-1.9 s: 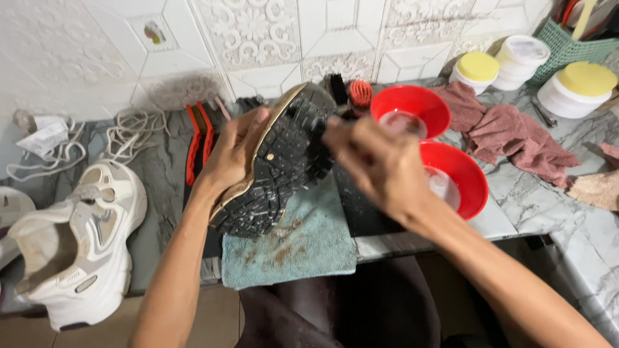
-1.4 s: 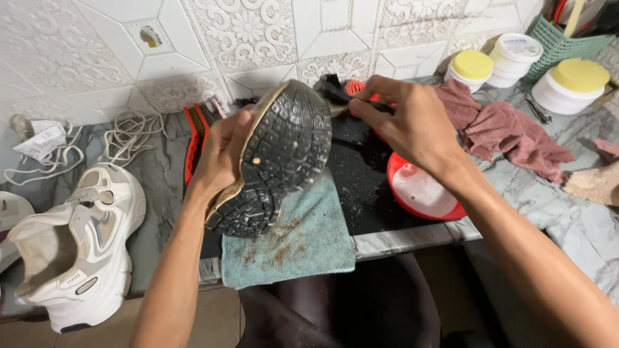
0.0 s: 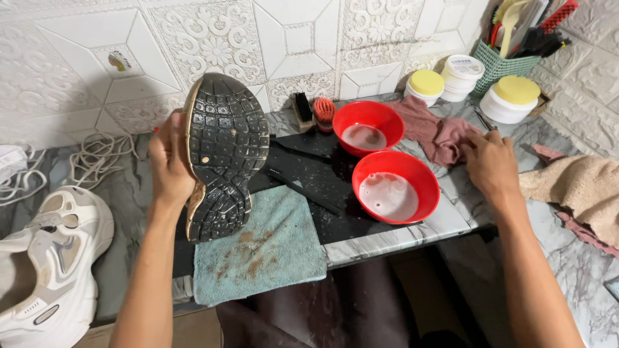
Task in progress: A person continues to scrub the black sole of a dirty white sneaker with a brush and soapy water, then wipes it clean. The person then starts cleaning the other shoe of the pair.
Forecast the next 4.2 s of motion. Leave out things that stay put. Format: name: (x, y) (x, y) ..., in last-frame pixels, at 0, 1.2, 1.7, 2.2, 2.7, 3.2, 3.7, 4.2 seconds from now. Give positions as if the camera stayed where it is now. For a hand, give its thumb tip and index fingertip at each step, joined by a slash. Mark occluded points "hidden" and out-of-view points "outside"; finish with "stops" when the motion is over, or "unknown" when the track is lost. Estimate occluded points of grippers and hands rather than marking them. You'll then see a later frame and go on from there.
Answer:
dirty white sneaker with black sole: (224, 155) (228, 158) (231, 174) (204, 141) (171, 103) (146, 98) (265, 100) (278, 116)
pink cloth: (435, 130) (478, 62) (238, 104) (217, 207) (196, 196) (235, 183) (287, 220) (282, 222)
left hand: (180, 128)/(193, 156) (183, 134)/(200, 159) (213, 152)/(225, 166) (160, 123)/(188, 144) (97, 74)/(124, 61) (50, 78)/(97, 49) (182, 145)/(177, 120) (171, 139)/(202, 153)
right hand: (465, 149)/(465, 134) (528, 46)/(511, 62) (240, 76)/(255, 112) (234, 219)/(234, 204) (215, 227)/(203, 206) (224, 248)/(236, 218) (322, 131)/(298, 131) (342, 137)/(299, 144)

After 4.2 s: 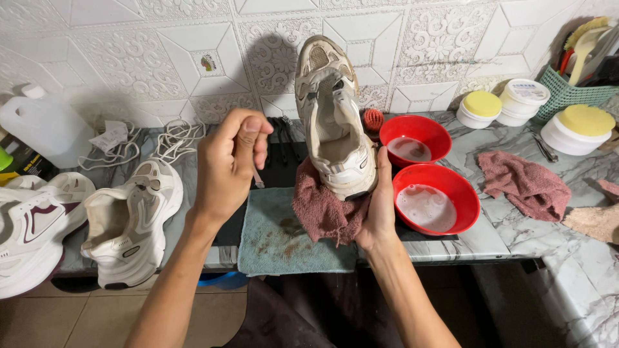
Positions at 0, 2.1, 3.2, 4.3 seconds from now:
dirty white sneaker with black sole: (334, 118) (257, 129) (239, 122) (252, 150)
pink cloth: (325, 207) (289, 214) (270, 199) (261, 248)
left hand: (253, 123)/(272, 137) (223, 147)/(250, 154) (216, 151)/(245, 154) (220, 181)/(235, 188)
right hand: (388, 141)/(348, 145) (301, 247)/(289, 223) (291, 245)/(279, 216) (279, 281)/(269, 248)

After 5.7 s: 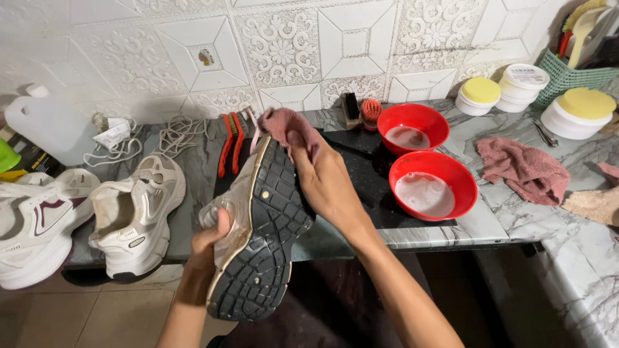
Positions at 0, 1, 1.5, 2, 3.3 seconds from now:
dirty white sneaker with black sole: (259, 227) (256, 190) (251, 169) (239, 137) (216, 174)
pink cloth: (290, 130) (300, 170) (303, 203) (240, 222) (341, 186)
left hand: (230, 213)/(225, 209) (218, 186)/(242, 172) (220, 191)/(244, 209) (194, 173)/(228, 177) (235, 174)/(223, 167)
right hand: (289, 141)/(287, 142) (306, 207)/(298, 169) (286, 225)/(294, 180) (246, 279)/(237, 226) (344, 178)/(326, 180)

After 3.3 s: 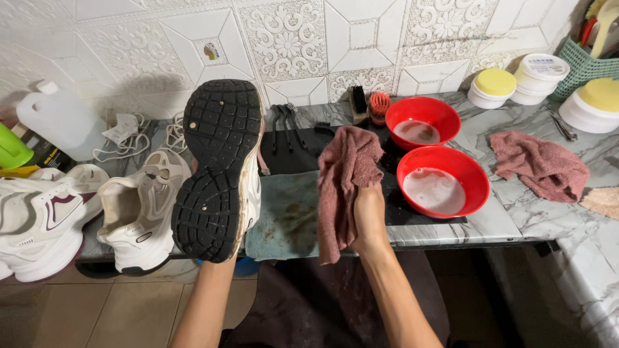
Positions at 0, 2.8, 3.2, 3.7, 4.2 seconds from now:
dirty white sneaker with black sole: (219, 169) (261, 192) (260, 178) (269, 187) (240, 154)
pink cloth: (346, 182) (383, 176) (254, 247) (371, 124) (303, 227)
left hand: (238, 169)/(226, 162) (224, 184)/(247, 168) (208, 172)/(226, 181) (217, 166)/(242, 166) (197, 158)/(226, 162)
right hand: (350, 173)/(331, 175) (386, 160)/(370, 167) (277, 264)/(263, 247) (342, 187)/(330, 193) (316, 229)/(299, 235)

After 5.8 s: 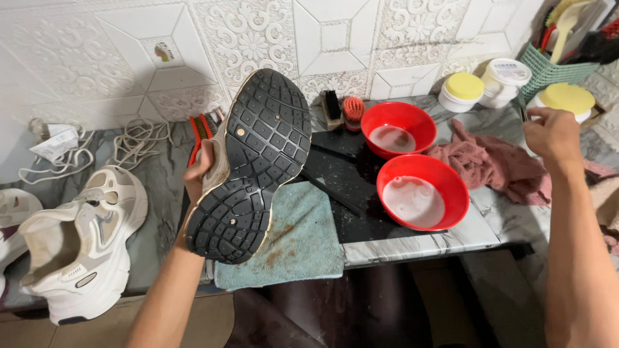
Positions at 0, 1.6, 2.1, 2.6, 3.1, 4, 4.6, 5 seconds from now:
dirty white sneaker with black sole: (251, 166) (256, 178) (254, 179) (256, 181) (256, 181) (256, 180) (253, 171) (259, 177)
small metal pick tool: (523, 108) (308, 225) (320, 196) (319, 199) (325, 191) (340, 178) outside (357, 261)
left hand: (216, 162)/(221, 153) (220, 156)/(208, 160) (210, 171)/(223, 162) (216, 177)/(217, 154) (226, 180)/(217, 156) (212, 172)/(226, 158) (213, 175)/(209, 158) (213, 159)/(232, 151)
right hand: (528, 129)/(525, 115) (322, 229)/(319, 252) (328, 212)/(325, 228) (325, 217)/(323, 230) (333, 208)/(331, 218) (347, 190)/(337, 169) outside/(365, 327) unknown

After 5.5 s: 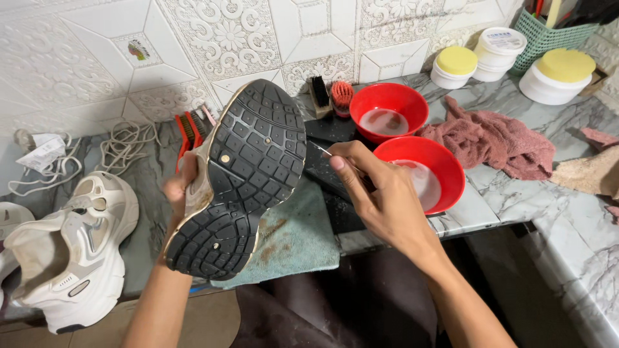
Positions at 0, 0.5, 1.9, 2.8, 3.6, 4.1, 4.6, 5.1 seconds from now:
dirty white sneaker with black sole: (240, 180) (240, 185) (236, 161) (188, 100) (255, 128) (230, 120) (235, 124) (234, 123)
black long-handled brush: (322, 141) (322, 141) (322, 141) (322, 141) (359, 93) (298, 123) (297, 128) (320, 80)
small metal pick tool: (331, 155) (323, 157) (519, 117) stops
left hand: (185, 158)/(215, 145) (192, 165)/(205, 181) (183, 144)/(206, 133) (230, 155)/(207, 109) (267, 172)/(246, 189) (241, 161)/(243, 156) (249, 171)/(238, 126) (250, 164)/(262, 131)
right hand: (337, 171)/(332, 171) (330, 172)/(323, 171) (371, 129)/(367, 121) (320, 148)/(299, 128) (373, 105)/(370, 96) (317, 140)/(315, 132) (305, 143)/(310, 134) (341, 90)/(338, 79)

